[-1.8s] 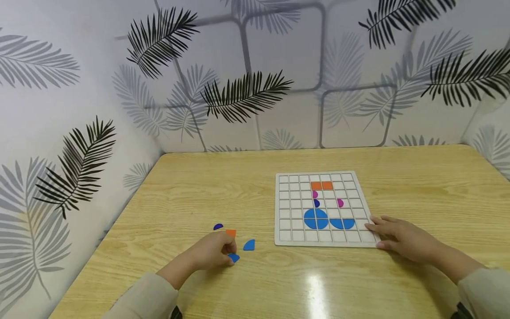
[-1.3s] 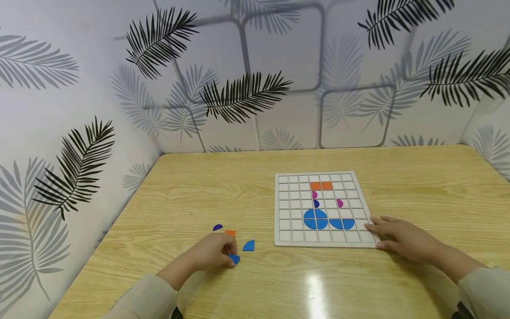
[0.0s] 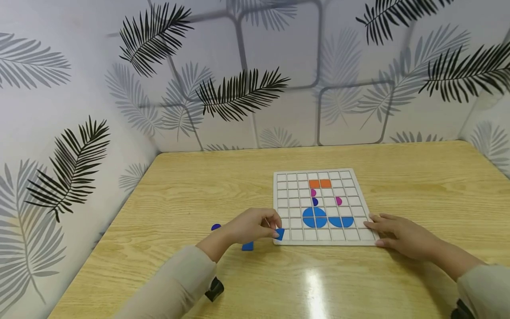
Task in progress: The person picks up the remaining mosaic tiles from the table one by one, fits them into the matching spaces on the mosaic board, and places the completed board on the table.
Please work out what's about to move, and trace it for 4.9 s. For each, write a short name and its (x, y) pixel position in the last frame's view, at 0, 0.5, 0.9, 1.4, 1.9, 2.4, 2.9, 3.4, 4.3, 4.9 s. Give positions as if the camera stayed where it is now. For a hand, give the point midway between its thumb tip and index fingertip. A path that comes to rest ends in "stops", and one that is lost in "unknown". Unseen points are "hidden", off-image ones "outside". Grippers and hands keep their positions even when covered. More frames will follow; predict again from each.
blue quarter-circle tile: (280, 234) (303, 225) (314, 215) (324, 209) (330, 209) (335, 211) stops
left hand: (280, 226) (301, 217) (311, 211) (319, 202) (325, 201) (329, 203) (329, 205) (326, 206) (328, 205) (326, 201)

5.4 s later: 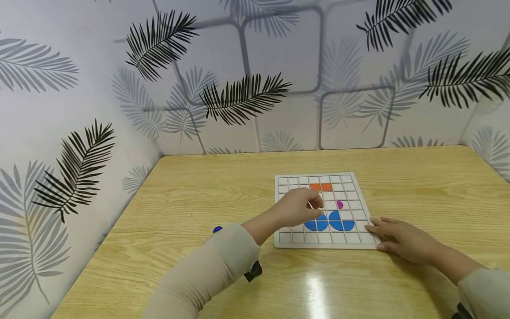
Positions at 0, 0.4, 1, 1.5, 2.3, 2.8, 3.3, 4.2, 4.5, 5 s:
blue quarter-circle tile: (249, 247) (249, 247) (249, 247) (249, 247) (251, 247) (253, 248) (256, 247) (284, 220) (294, 216) (309, 211)
left hand: (318, 208) (303, 216) (279, 225) (262, 234) (254, 242) (255, 242) (258, 238) (285, 215) (293, 212) (308, 207)

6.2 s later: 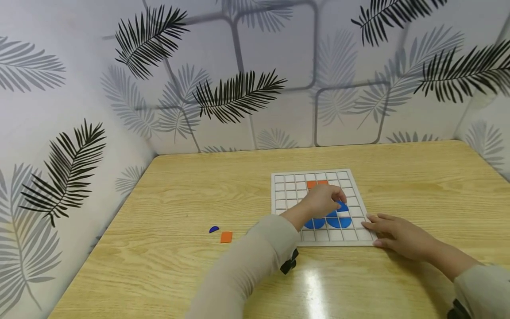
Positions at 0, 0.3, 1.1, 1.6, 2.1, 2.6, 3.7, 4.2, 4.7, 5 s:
left hand: (337, 202) (335, 203) (337, 205) (337, 205) (337, 204) (336, 203) (313, 218) (280, 217) (245, 217) (231, 217)

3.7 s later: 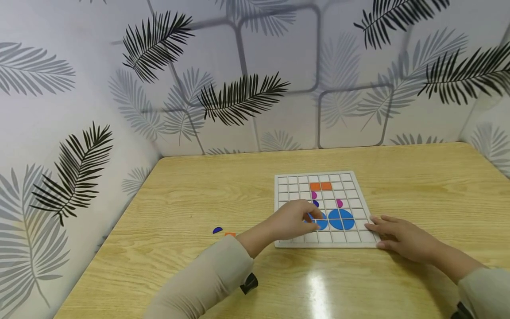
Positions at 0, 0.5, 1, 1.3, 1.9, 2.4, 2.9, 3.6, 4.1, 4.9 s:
dark blue semicircle tile: (218, 230) (218, 230) (218, 230) (218, 230) (218, 229) (218, 229) (218, 230) (224, 222) (239, 215) (274, 208)
left hand: (316, 219) (283, 218) (248, 218) (234, 218) (224, 222) (223, 225) (222, 225) (227, 217) (241, 211) (273, 203)

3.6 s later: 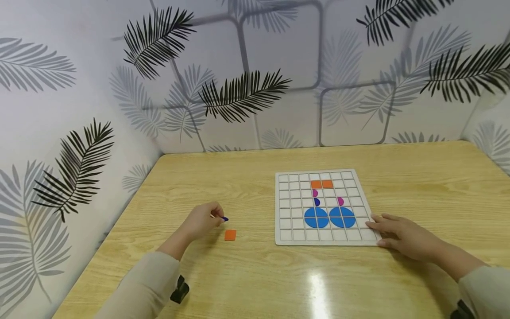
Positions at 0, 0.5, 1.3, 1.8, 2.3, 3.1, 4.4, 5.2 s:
dark blue semicircle tile: (225, 219) (240, 213) (275, 205) (292, 199) (306, 195) (331, 190) (340, 193) (339, 194)
left hand: (228, 214) (242, 209) (274, 200) (290, 194) (303, 191) (325, 185) (336, 187) (334, 187)

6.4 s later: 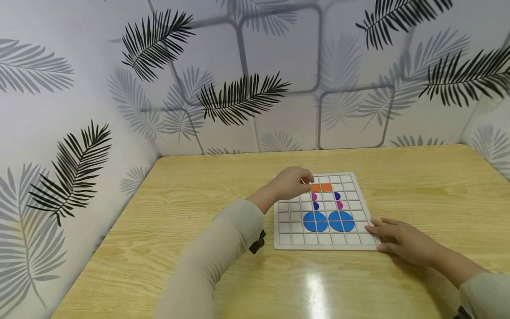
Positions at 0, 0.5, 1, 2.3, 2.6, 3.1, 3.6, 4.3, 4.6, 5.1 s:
orange square tile: (229, 239) (229, 239) (229, 239) (229, 239) (229, 239) (229, 239) (230, 243) (231, 243) (239, 237) (261, 226)
left hand: (310, 183) (301, 195) (279, 204) (235, 229) (235, 232) (234, 235) (234, 237) (233, 233) (241, 228) (262, 217)

